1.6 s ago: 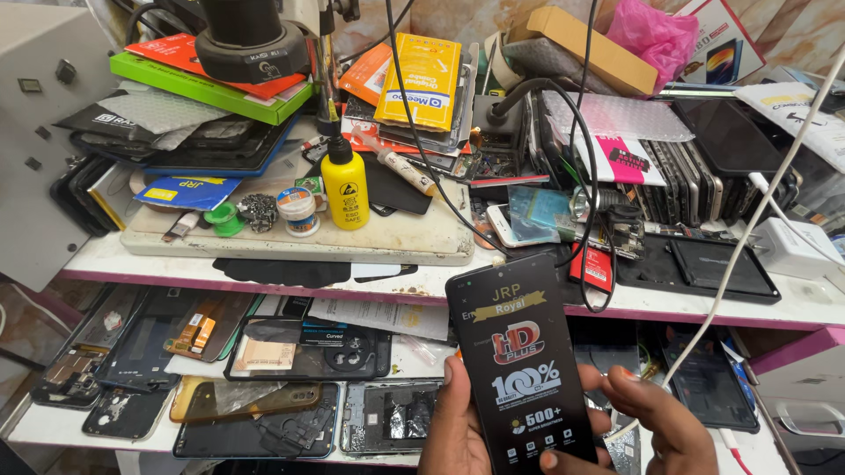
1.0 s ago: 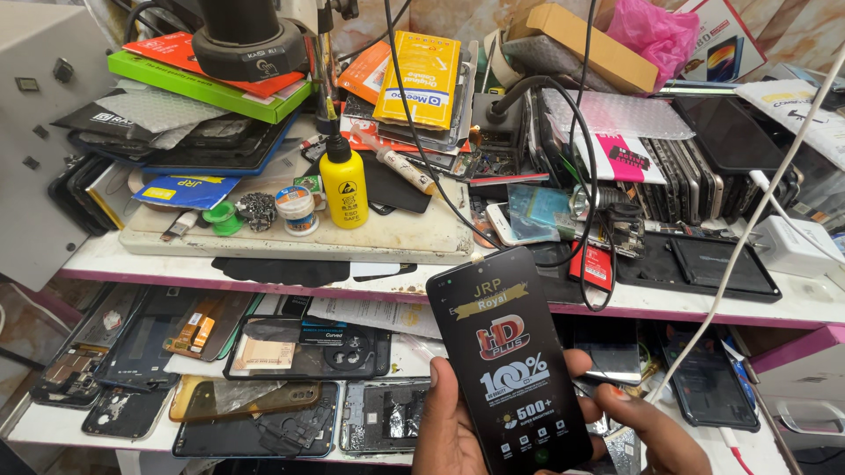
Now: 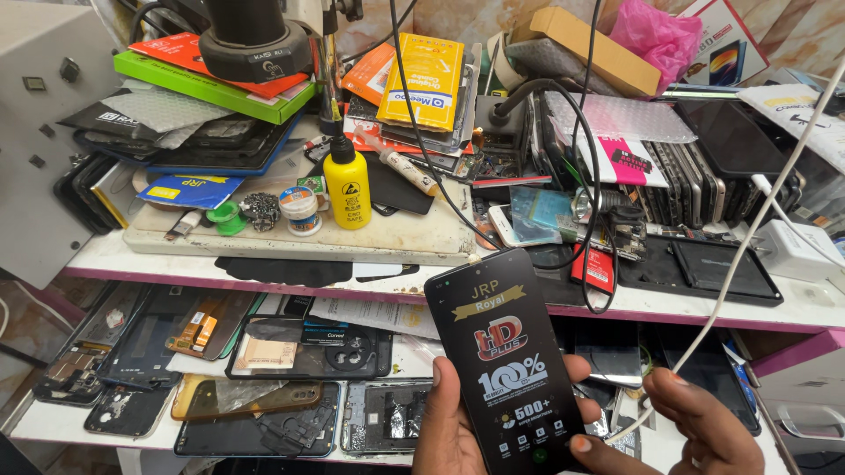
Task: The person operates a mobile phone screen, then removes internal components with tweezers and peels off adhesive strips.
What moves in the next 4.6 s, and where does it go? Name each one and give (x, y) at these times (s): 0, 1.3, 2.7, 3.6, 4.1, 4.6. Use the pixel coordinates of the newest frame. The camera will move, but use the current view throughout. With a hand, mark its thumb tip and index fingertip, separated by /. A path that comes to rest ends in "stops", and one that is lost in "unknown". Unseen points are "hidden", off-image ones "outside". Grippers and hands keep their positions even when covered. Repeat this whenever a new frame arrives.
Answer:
black smartphone with printed screen film: (504, 364) (505, 364) (513, 369) (561, 397) stops
left hand: (430, 357)/(529, 332) (431, 358)/(527, 331) (440, 361)/(534, 335) (482, 369)/(536, 364) (485, 367)/(537, 355) (485, 368)/(532, 358)
right hand: (589, 447)/(621, 410) (590, 451)/(628, 396) (602, 473)/(609, 449) (603, 432)/(596, 401) (582, 433)/(601, 379) (586, 436)/(598, 398)

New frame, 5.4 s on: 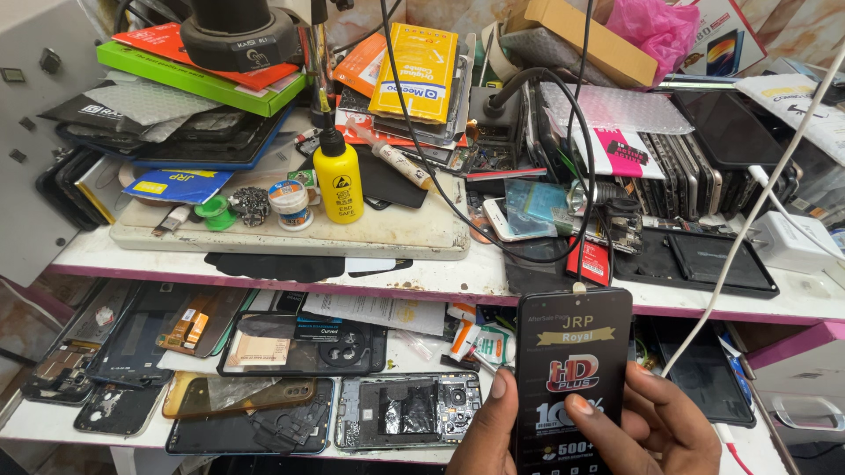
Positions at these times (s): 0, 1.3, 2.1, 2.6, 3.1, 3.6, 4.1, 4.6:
black smartphone with printed screen film: (570, 398) (573, 400) (572, 399) (570, 402) (552, 384) (534, 372) (547, 379) (548, 379)
left hand: (495, 368)/(534, 360) (495, 368)/(545, 365) (494, 370)/(552, 365) (495, 371)/(562, 365) (470, 362)/(572, 349) (460, 358)/(553, 333) (468, 357)/(528, 350) (467, 363)/(565, 345)
right hand: (584, 417)/(616, 377) (583, 413)/(623, 367) (612, 426)/(615, 384) (619, 435)/(616, 399) (628, 424)/(624, 411) (613, 436)/(620, 398) (561, 433)/(644, 379) (575, 439)/(645, 378)

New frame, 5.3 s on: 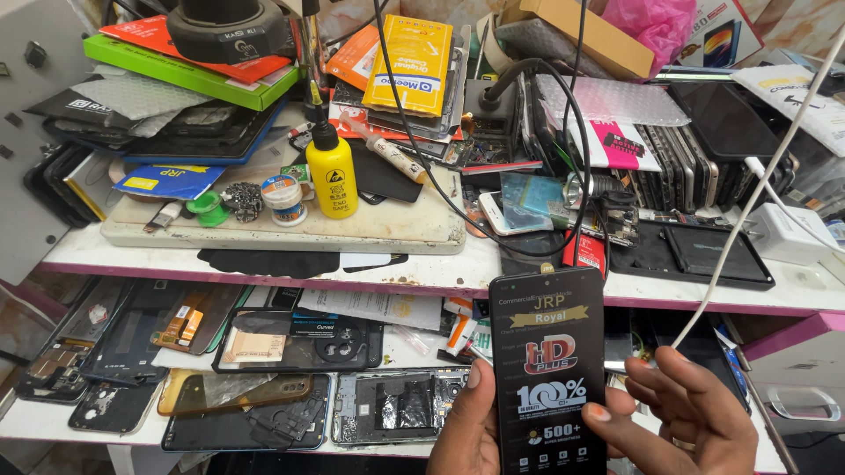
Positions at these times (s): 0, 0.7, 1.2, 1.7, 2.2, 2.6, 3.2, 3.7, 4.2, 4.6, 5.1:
left hand: (471, 357)/(571, 339) (468, 354)/(566, 340) (470, 361)/(563, 339) (474, 362)/(566, 340) (478, 362)/(571, 346) (467, 362)/(542, 356) (472, 362)/(541, 347) (471, 360)/(551, 355) (474, 365)/(559, 348) (474, 369)/(571, 348) (474, 365)/(566, 353)
right hand: (611, 421)/(657, 361) (603, 421)/(649, 354) (596, 430)/(668, 368) (614, 438)/(667, 367) (603, 433)/(657, 368) (555, 434)/(630, 363) (644, 381)/(619, 368) (577, 435)/(631, 376) (585, 429)/(650, 370) (614, 433)/(670, 374) (632, 399)/(634, 374)

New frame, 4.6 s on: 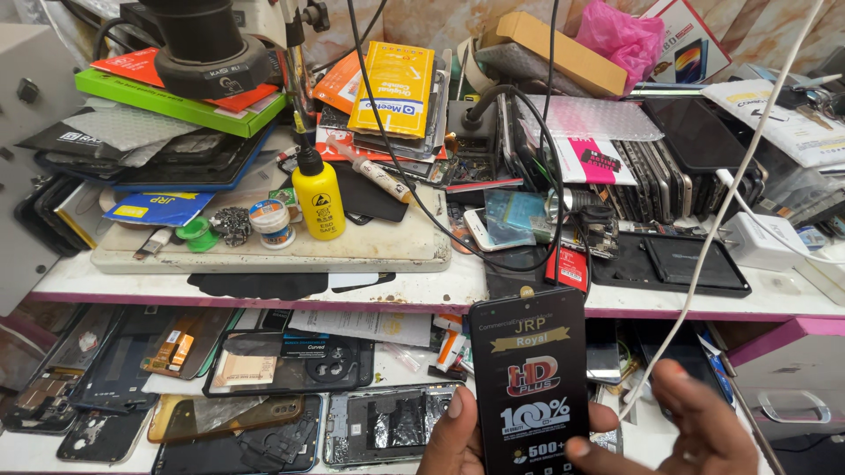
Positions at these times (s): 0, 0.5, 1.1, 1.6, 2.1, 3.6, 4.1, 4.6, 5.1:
left hand: (454, 385)/(549, 360) (455, 381)/(546, 366) (455, 380)/(543, 366) (458, 377)/(548, 355) (454, 391)/(536, 378) (473, 385)/(514, 381) stops
right hand: (599, 444)/(651, 382) (619, 409)/(620, 383) (568, 446)/(628, 379) (583, 437)/(637, 374) (587, 445)/(604, 396) (552, 425)/(559, 397) (549, 425)/(550, 399) (548, 427)/(556, 398) (547, 430)/(558, 397)

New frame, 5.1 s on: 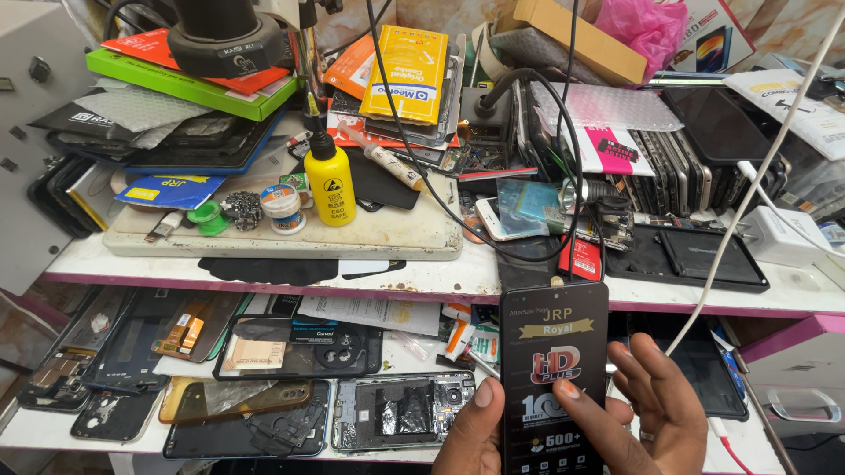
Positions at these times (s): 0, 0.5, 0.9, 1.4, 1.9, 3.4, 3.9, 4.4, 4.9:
black smartphone with printed screen film: (554, 391) (554, 391) (555, 391) (554, 389) (555, 394) (570, 411) (575, 414) (578, 415) (577, 422)
left hand: (487, 376)/(523, 375) (489, 379)/(521, 376) (488, 380)/(523, 377) (487, 377)/(521, 372) (495, 387)/(547, 371) (498, 381)/(540, 380) stops
right hand: (558, 423)/(571, 390) (561, 423)/(579, 388) (560, 421)/(577, 387) (570, 425)/(591, 388) (604, 429)/(597, 401) (602, 428)/(598, 395) (588, 423)/(605, 386) (604, 397)/(651, 345) (597, 397)/(632, 346)

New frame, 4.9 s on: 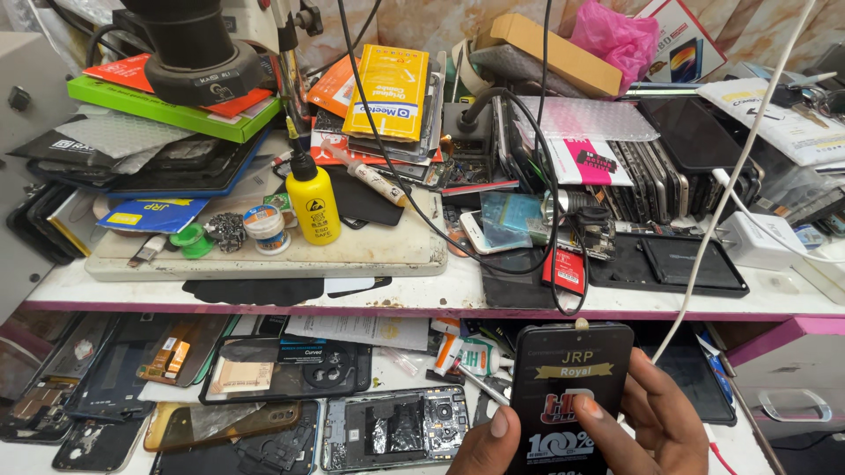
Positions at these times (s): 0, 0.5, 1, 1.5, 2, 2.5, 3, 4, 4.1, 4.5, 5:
black smartphone with printed screen film: (564, 427) (557, 421) (541, 399) (528, 403) (531, 406) (545, 413) (549, 413) (532, 395) stops
left hand: (480, 388)/(531, 387) (482, 388)/(547, 381) (469, 377)/(555, 367) (470, 366)/(545, 362) (471, 368)/(539, 366) (474, 375)/(536, 374) (481, 380)/(548, 375) (464, 375)/(554, 371) stops
right hand: (582, 402)/(615, 350) (598, 413)/(613, 365) (604, 398)/(624, 360) (573, 425)/(579, 390) (569, 420)/(576, 387) (535, 418)/(555, 386) (570, 413)/(579, 381) (596, 410)/(599, 376) (586, 412)/(592, 379) (583, 407)/(625, 364) (601, 401)/(638, 357)

